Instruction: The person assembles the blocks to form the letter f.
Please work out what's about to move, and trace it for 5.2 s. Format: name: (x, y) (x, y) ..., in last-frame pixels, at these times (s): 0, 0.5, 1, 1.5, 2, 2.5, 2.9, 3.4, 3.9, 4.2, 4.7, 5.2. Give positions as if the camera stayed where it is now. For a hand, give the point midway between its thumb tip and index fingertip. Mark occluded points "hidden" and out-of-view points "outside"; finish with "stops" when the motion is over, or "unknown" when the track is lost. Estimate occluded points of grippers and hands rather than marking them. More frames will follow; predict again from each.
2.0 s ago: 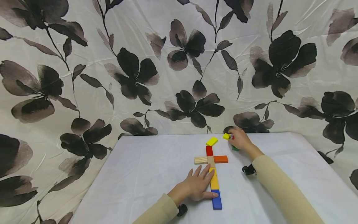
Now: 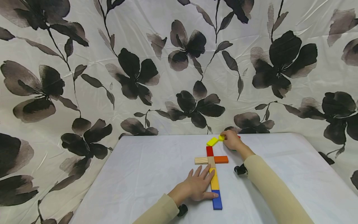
small red square block: (239, 138) (239, 138) (239, 138) (239, 138) (239, 138) (239, 138) (239, 138) (239, 138) (236, 138) (236, 138) (235, 138) (231, 139)
right hand: (217, 137) (216, 138) (216, 138) (216, 138) (216, 138) (218, 137) (223, 138) (231, 137) (232, 137) (231, 137) (229, 138) (225, 139)

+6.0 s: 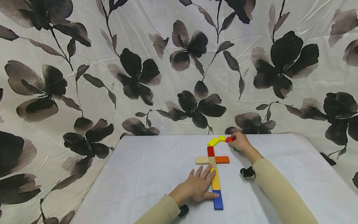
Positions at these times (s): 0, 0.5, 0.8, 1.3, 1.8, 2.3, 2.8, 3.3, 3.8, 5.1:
right hand: (223, 140) (223, 140) (223, 139) (228, 143) (231, 147) (231, 148) (231, 147) (230, 144) stops

